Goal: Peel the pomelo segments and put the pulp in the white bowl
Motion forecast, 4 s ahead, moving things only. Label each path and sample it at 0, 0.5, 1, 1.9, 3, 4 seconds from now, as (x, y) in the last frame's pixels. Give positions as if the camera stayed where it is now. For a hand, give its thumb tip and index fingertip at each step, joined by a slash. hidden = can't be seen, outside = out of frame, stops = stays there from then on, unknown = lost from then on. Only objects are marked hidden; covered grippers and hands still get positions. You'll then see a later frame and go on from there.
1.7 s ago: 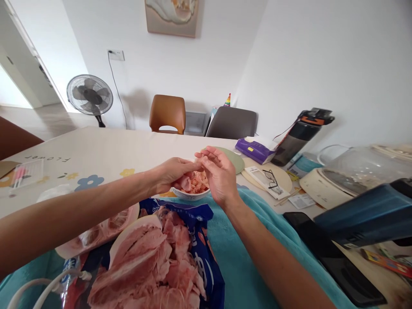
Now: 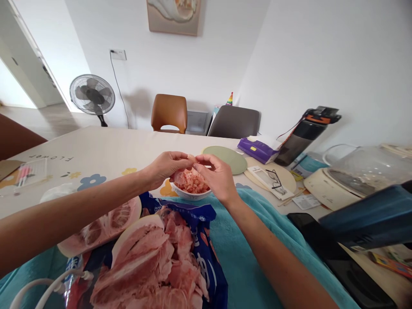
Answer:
pink pomelo pulp segment: (191, 167) (192, 165) (196, 162) (191, 164) (200, 163) (196, 162)
left hand: (194, 164)/(195, 167) (194, 166)/(196, 168) (196, 167)/(196, 169) (189, 160)/(191, 160) (199, 165)/(199, 166) (194, 158)/(191, 166)
right hand: (195, 163)/(194, 160) (198, 164)/(192, 163) (202, 161)/(198, 163) (204, 157)/(203, 161) (204, 162)/(203, 163) (206, 159)/(203, 158)

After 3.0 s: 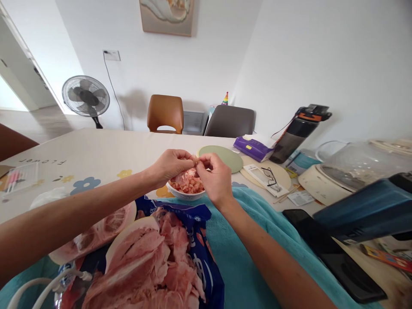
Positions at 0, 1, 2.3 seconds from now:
right hand: (199, 162)/(198, 163) (201, 158)/(198, 158) (203, 154)/(203, 155)

